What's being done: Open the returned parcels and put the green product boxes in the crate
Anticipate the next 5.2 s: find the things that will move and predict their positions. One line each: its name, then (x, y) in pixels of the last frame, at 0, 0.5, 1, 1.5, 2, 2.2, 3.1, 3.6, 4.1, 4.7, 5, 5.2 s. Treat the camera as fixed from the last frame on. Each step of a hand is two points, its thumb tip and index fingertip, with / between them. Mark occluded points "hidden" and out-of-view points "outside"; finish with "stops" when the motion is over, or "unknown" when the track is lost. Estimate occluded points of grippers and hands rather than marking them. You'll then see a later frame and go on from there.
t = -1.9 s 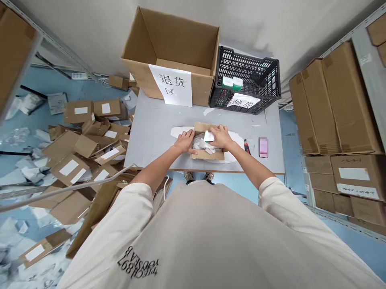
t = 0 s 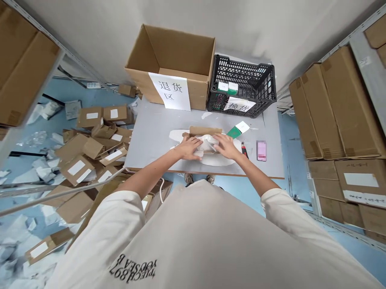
opened cardboard parcel with white padding: (206, 140) (204, 142) (201, 141) (199, 140) (196, 137) (189, 124) (162, 122) stops
green and white product box: (238, 130) (238, 130) (238, 130) (238, 130) (238, 130) (238, 130) (238, 130) (237, 130) (236, 130) (216, 142) stops
left hand: (201, 156)/(203, 144) (194, 143)/(189, 133) (200, 152)/(201, 145) (194, 148)/(195, 143) (183, 145)/(184, 138) (179, 142)/(178, 128) (176, 140)/(178, 127) (218, 137)/(219, 127) (236, 137)/(233, 125) (215, 149)/(216, 137) (213, 150)/(212, 132) (211, 145)/(209, 132)
right hand: (214, 145)/(212, 139) (209, 145)/(217, 137) (212, 149)/(211, 141) (209, 148)/(208, 142) (206, 140)/(208, 140) (201, 130)/(202, 132) (199, 125)/(200, 125) (245, 131)/(245, 121) (239, 134)/(237, 125) (219, 146)/(217, 139) (217, 145)/(216, 140) (218, 135)/(217, 135)

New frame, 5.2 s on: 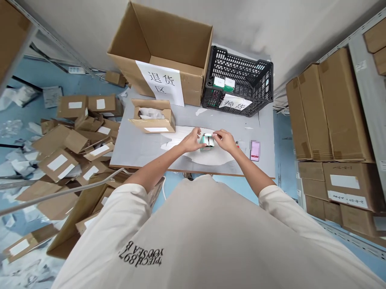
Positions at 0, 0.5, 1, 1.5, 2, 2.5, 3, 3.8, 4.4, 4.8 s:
white cylindrical bottle: hidden hidden (207, 142) (207, 142) (206, 142) (207, 140) (214, 128) (212, 119) (214, 121) (211, 126)
left hand: (204, 145)/(203, 131) (206, 148)/(210, 137) (204, 148)/(206, 142) (202, 148)/(202, 145) (203, 148)/(203, 142) (203, 147)/(206, 131) (210, 144)/(209, 126) (211, 127)/(208, 117) (215, 132)/(209, 115) (215, 134)/(210, 120)
right hand: (212, 135)/(211, 134) (208, 141)/(206, 132) (215, 141)/(210, 136) (208, 144)/(209, 142) (208, 145)/(208, 139) (208, 143)/(210, 136) (219, 123)/(225, 113) (215, 124)/(213, 118) (215, 125)/(218, 121) (215, 127)/(220, 124)

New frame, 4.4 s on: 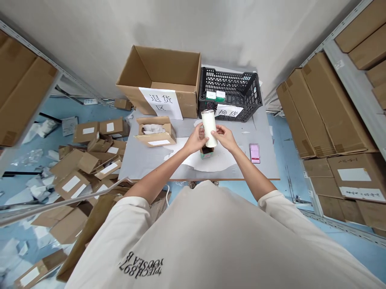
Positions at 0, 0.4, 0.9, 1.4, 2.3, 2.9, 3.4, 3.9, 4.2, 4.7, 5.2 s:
green and white product box: (207, 152) (207, 152) (207, 152) (207, 152) (207, 152) (207, 152) (207, 152) (202, 148) (203, 149) (203, 146) (203, 144)
white cylindrical bottle: (209, 128) (207, 133) (207, 130) (205, 132) (204, 133) (242, 83) (234, 93) (237, 83) (212, 117) (207, 137) (205, 145)
left hand: (211, 138)/(205, 123) (212, 140)/(206, 127) (207, 132)/(205, 125) (205, 125)/(202, 128) (205, 144)/(209, 126) (210, 128)/(211, 121) (205, 130)/(206, 126) (202, 133)/(202, 128) (200, 146)/(192, 139) (195, 150)/(193, 142) (195, 150)/(195, 144)
right hand: (210, 131)/(213, 127) (209, 133)/(215, 130) (210, 136)/(212, 128) (211, 132)/(208, 127) (206, 133)/(208, 113) (246, 78)/(252, 69) (233, 90)/(236, 84) (237, 80)/(242, 72) (215, 115)/(215, 103) (216, 139)/(210, 130) (206, 149)/(205, 142)

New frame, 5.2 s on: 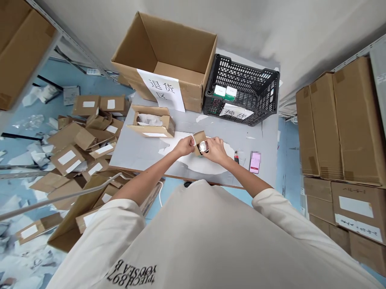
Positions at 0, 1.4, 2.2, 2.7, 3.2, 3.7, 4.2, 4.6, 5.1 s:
green and white product box: (201, 144) (202, 149) (203, 149) (202, 148) (203, 149) (210, 142) (263, 79) (245, 95) (239, 98)
left hand: (191, 151)/(193, 145) (201, 151)/(199, 145) (200, 156)/(201, 150) (198, 156)/(200, 150) (199, 157)/(200, 151) (207, 148)/(209, 137) (218, 133)/(223, 124) (211, 133)/(215, 127) (209, 133)/(213, 129)
right hand: (203, 152)/(203, 144) (206, 148)/(206, 144) (209, 153)/(205, 150) (208, 152)/(204, 152) (209, 154)/(205, 156) (209, 148)/(213, 142) (261, 84)/(273, 76) (242, 98)/(248, 92) (239, 102)/(241, 98)

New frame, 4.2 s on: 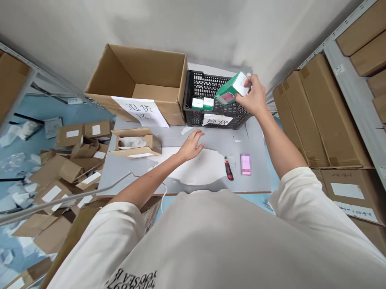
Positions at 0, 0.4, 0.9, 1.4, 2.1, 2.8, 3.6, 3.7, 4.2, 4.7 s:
opened cardboard parcel with white padding: (136, 144) (136, 144) (136, 144) (136, 144) (136, 144) (138, 146) (105, 170) (102, 175) (53, 175) (53, 175)
green and white product box: (232, 89) (223, 103) (218, 106) (218, 105) (220, 108) stops
left hand: (202, 144)/(205, 135) (196, 145)/(199, 139) (194, 145)/(198, 141) (193, 146)/(197, 142) (161, 155)/(163, 146) (115, 144)/(122, 146) (98, 188)/(97, 187) (93, 195)/(92, 194) (50, 227)/(15, 228) (67, 262)/(65, 256)
right hand: (232, 94)/(241, 85) (221, 107)/(225, 100) (219, 110)/(220, 106) (219, 109)/(219, 106) (181, 133)/(180, 131) (151, 153)/(159, 145) (126, 163)/(128, 159) (122, 166)/(123, 163) (80, 192)/(77, 176) (89, 229)/(89, 227)

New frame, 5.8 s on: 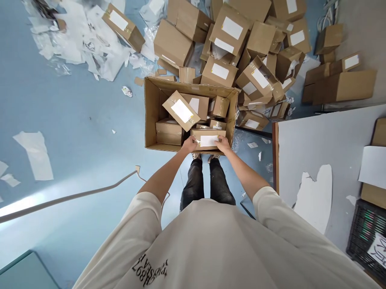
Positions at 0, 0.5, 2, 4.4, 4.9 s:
sealed cardboard parcel with white label: (208, 140) (207, 139) (345, 173) (344, 177) (344, 177)
sealed cardboard parcel with white label: (182, 111) (182, 111) (182, 111) (194, 114) (272, 117)
right hand: (215, 142)/(216, 139) (219, 140)/(221, 140) (353, 192)/(346, 186) (204, 128)/(208, 124) (272, 141)/(287, 130)

